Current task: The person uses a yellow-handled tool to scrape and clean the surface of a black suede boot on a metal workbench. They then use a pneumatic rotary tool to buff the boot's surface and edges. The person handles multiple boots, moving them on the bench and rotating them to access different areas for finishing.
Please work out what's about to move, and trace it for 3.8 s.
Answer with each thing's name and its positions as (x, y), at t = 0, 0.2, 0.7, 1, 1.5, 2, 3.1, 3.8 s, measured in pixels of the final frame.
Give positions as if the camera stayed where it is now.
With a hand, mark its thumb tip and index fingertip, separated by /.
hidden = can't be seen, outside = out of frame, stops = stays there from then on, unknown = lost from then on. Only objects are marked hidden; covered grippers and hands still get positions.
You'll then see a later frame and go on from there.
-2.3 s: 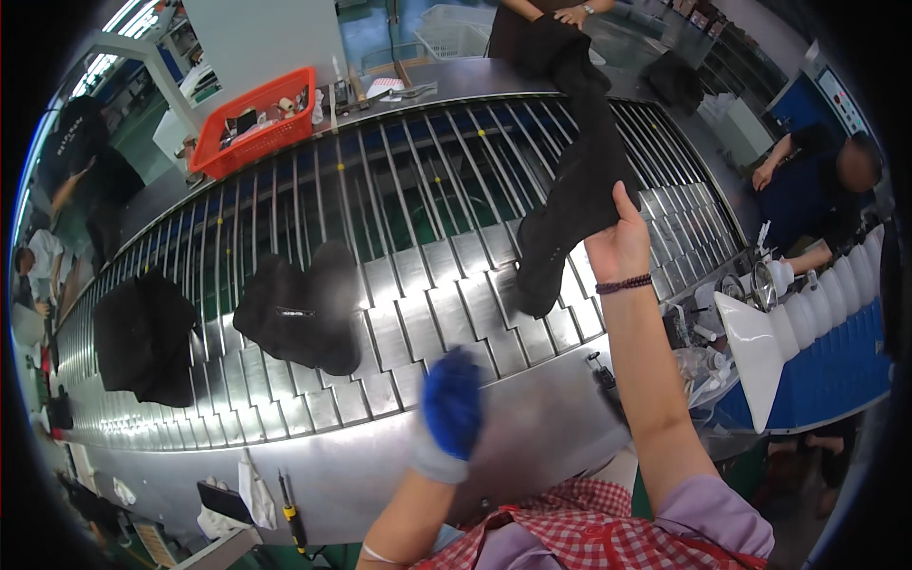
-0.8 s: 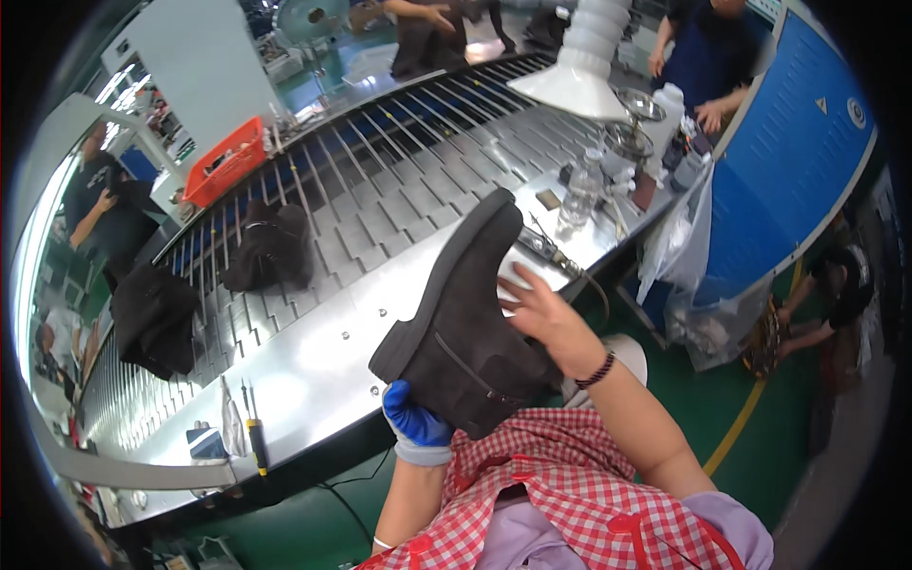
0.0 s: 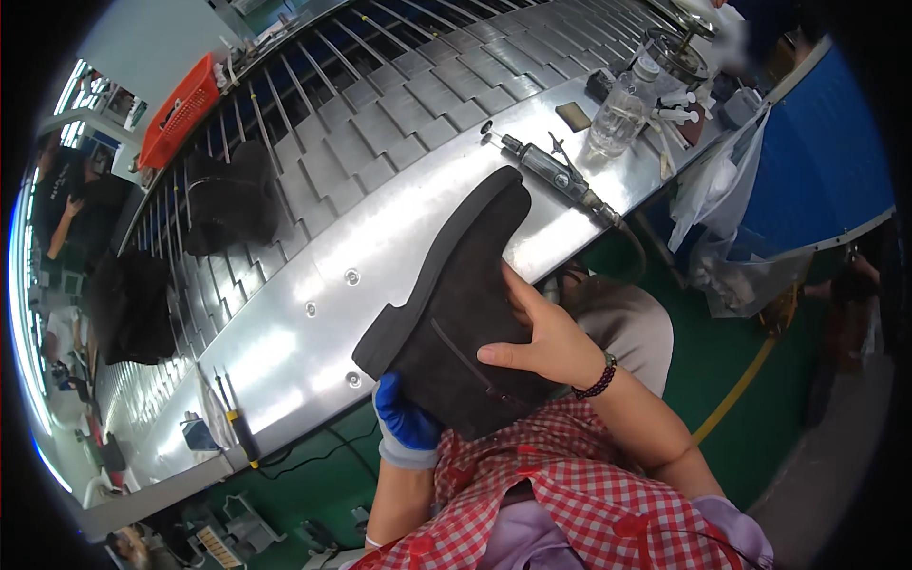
black suede boot: (459, 321) (453, 309) (461, 298) (449, 309) (446, 300) (445, 308) (439, 315) (434, 321)
pneumatic rotary tool: (553, 172) (553, 172) (553, 172) (553, 172) (558, 188) (551, 273) (516, 268) (517, 266)
left hand: (392, 372)/(413, 322) (392, 373)/(380, 365) (413, 327)/(392, 293) (384, 317)/(375, 287) (387, 312)/(375, 286) (385, 311)/(372, 286) (384, 315)/(370, 291) (381, 321)/(365, 295)
right hand: (483, 355)/(506, 257) (472, 333)/(494, 250) (496, 319)/(499, 272) (583, 196)/(594, 166) (566, 220)/(576, 199) (572, 305)/(528, 246) (484, 302)/(518, 239) (480, 306)/(517, 243)

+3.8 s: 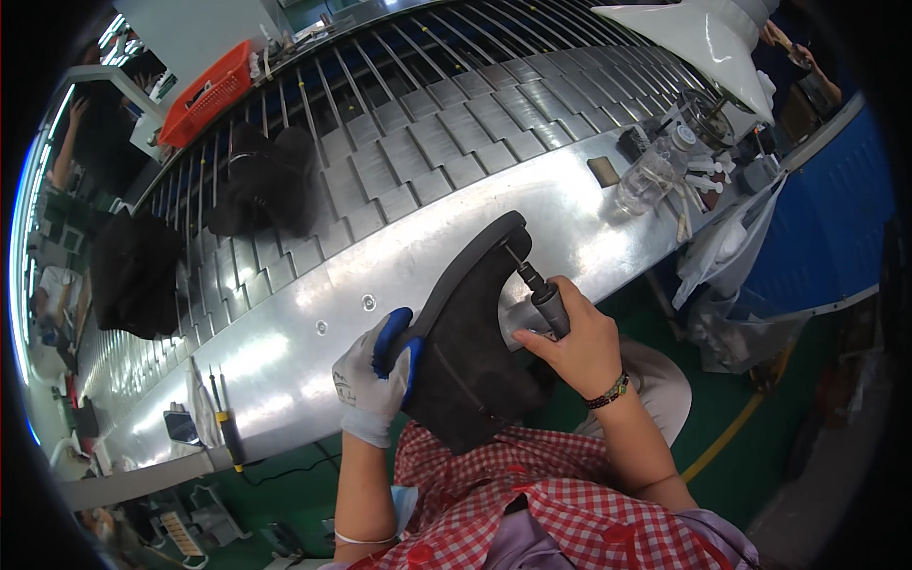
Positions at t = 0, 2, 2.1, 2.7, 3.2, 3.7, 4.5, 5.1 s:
black suede boot: (465, 349) (426, 354) (427, 354) (424, 354) (422, 356) (420, 359) stops
pneumatic rotary tool: (549, 305) (554, 312) (553, 312) (531, 314) (525, 315) (524, 319) (513, 324) (511, 325)
left hand: (411, 343)/(398, 315) (361, 343)/(360, 338) (361, 343)/(359, 338) (356, 344)/(359, 340) (353, 348)/(355, 342) (348, 350)/(351, 345) stops
right hand: (514, 340)/(554, 283) (542, 328)/(543, 303) (540, 327)/(539, 303) (518, 327)/(524, 302) (504, 332)/(521, 301) (499, 340)/(520, 304) (487, 347)/(512, 306) (483, 350)/(512, 306)

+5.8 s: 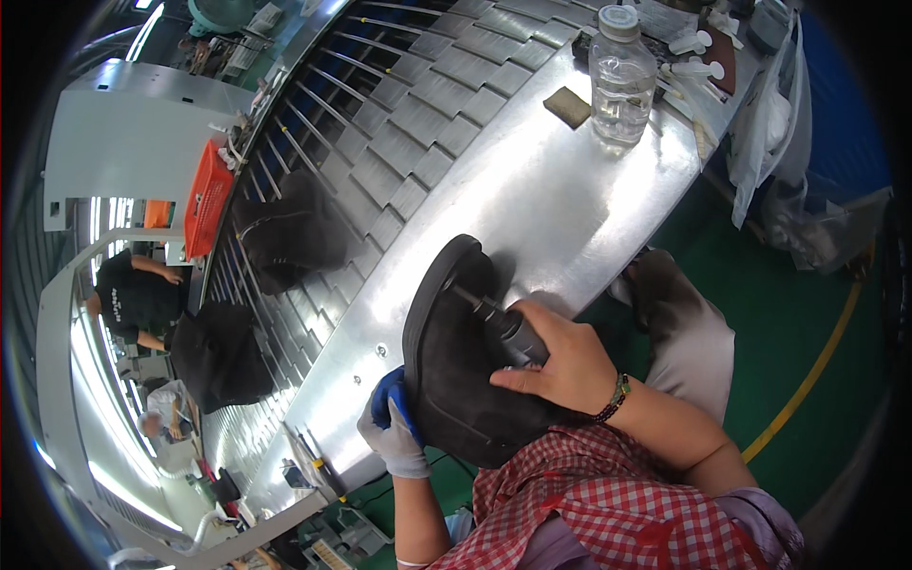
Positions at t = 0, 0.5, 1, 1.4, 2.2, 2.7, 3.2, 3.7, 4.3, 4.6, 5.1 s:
black suede boot: (463, 370) (473, 365) (493, 378) (351, 393) (420, 427) (449, 408) (452, 405) (450, 410) (449, 410) (445, 417) (443, 421)
pneumatic rotary tool: (516, 335) (553, 288) (555, 283) (665, 296) (443, 484) (459, 467) (451, 463) (448, 468) (440, 476) (434, 493) (430, 490)
left hand: (392, 384)/(398, 374) (410, 393)/(396, 371) (479, 323)/(416, 273) (332, 409)/(253, 386) (405, 491)/(346, 466) (435, 490)/(379, 473) (438, 490)/(383, 472) (435, 491)/(378, 475) (430, 491)/(372, 479) (423, 497)/(369, 480) (419, 499)/(364, 483)
right hand: (496, 375)/(520, 303) (525, 324)/(530, 269) (534, 303)/(534, 276) (639, 330)/(638, 249) (436, 529)/(431, 460) (444, 504)/(451, 442) (440, 495)/(445, 441) (439, 501)/(444, 446) (435, 507)/(434, 457) (434, 521)/(427, 474) (429, 519)/(424, 471)

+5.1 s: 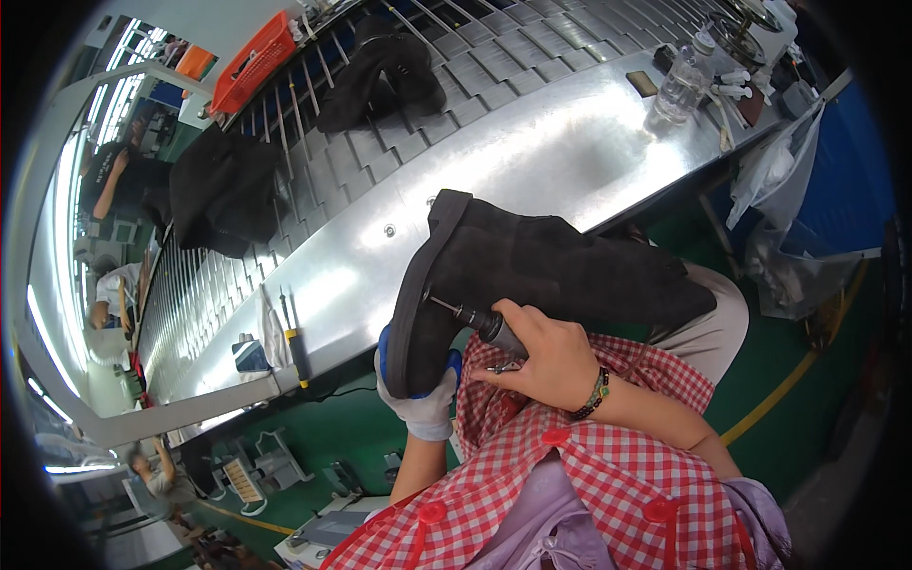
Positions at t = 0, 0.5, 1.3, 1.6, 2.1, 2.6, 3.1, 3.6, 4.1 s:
black suede boot: (520, 262) (513, 267) (489, 263) (486, 258) (476, 259) (466, 260) (459, 260) (455, 260) (449, 265)
pneumatic rotary tool: (497, 331) (489, 339) (478, 335) (472, 318) (458, 343) (451, 342) (442, 337) (434, 336) (433, 339)
left hand: (453, 364)/(389, 332) (447, 366)/(383, 332) (435, 337)/(370, 298) (427, 325)/(366, 285) (421, 314)/(364, 277) (420, 306)/(356, 268) (412, 304)/(349, 267) (409, 302)/(344, 267) (402, 305)/(339, 271)
right hand: (479, 377)/(500, 302) (469, 387)/(490, 311) (456, 388)/(478, 304) (445, 370)/(472, 283) (441, 391)/(462, 306) (439, 383)/(453, 303) (436, 377)/(442, 300) (436, 374)/(435, 298) (431, 385)/(433, 306)

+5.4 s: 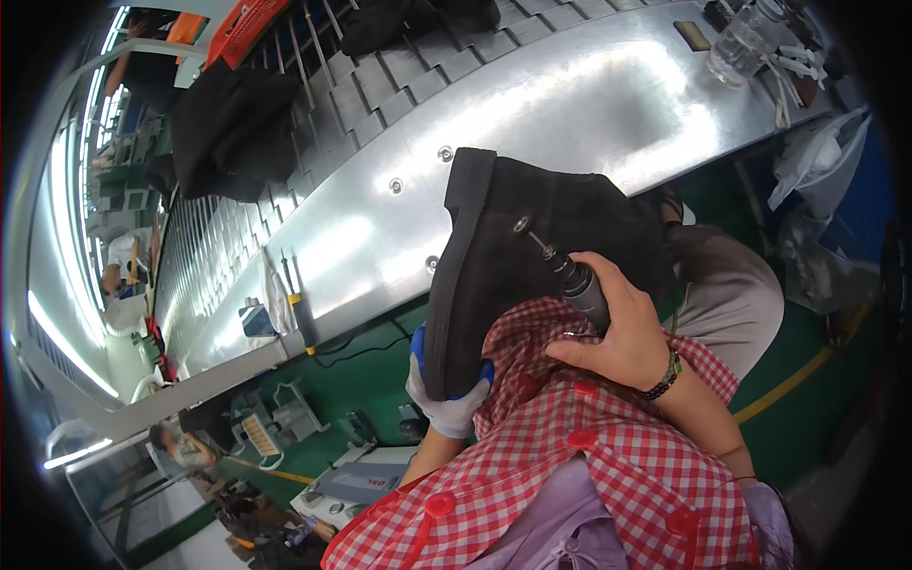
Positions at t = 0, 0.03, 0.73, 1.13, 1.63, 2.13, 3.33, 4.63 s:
black suede boot: (520, 242) (521, 242) (512, 237) (508, 237) (507, 242) (501, 244) (436, 142) outside
pneumatic rotary tool: (579, 286) (580, 286) (551, 282) (548, 282) (541, 297) (623, 136) (623, 99) (623, 99)
left hand: (492, 375)/(420, 325) (491, 375)/(420, 325) (490, 368)/(427, 324) (486, 370)/(427, 324) (480, 369)/(421, 324) (473, 371)/(405, 329) (294, 91)/(250, 99) (422, 150)/(389, 129)
right hand: (545, 356)/(576, 258) (546, 352)/(577, 256) (525, 327)/(555, 252) (524, 333)/(553, 254) (527, 353)/(543, 269) (588, 166)/(627, 121) (615, 237)/(634, 205) outside

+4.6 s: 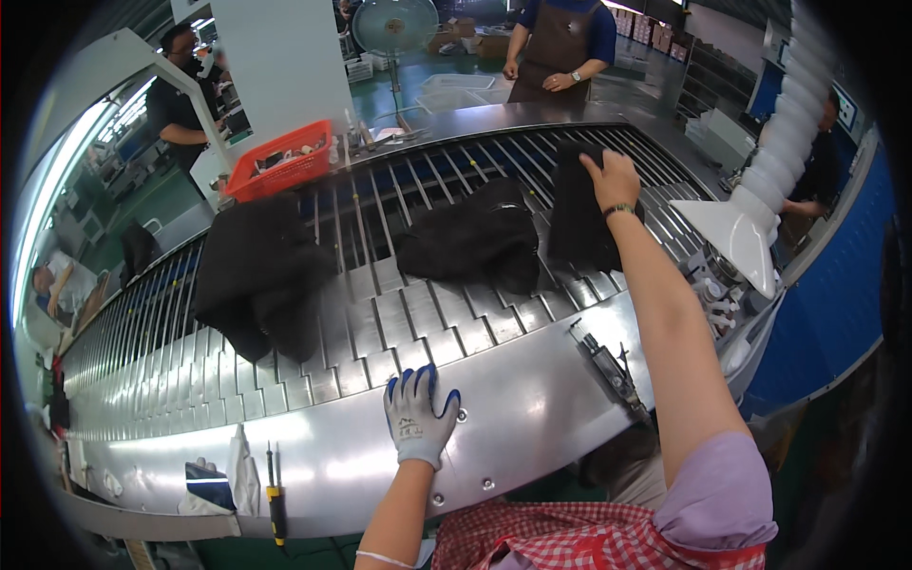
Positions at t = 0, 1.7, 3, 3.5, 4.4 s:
black suede boot: (584, 217) (654, 254) hidden hidden hidden
black suede boot: (473, 239) (489, 432) (491, 502) (499, 503) (495, 512)
pneumatic rotary tool: (610, 369) (610, 369) (610, 369) (604, 376) (594, 446)
left hand: (454, 396)/(426, 369) (419, 449)/(465, 423) (442, 541)/(454, 502) (462, 548)/(474, 511) (464, 567)/(476, 528)
right hand: (580, 159)/(603, 167) (563, 385)/(535, 371) (650, 433)/(659, 417) (612, 409)/(620, 388) (582, 480)/(564, 436)

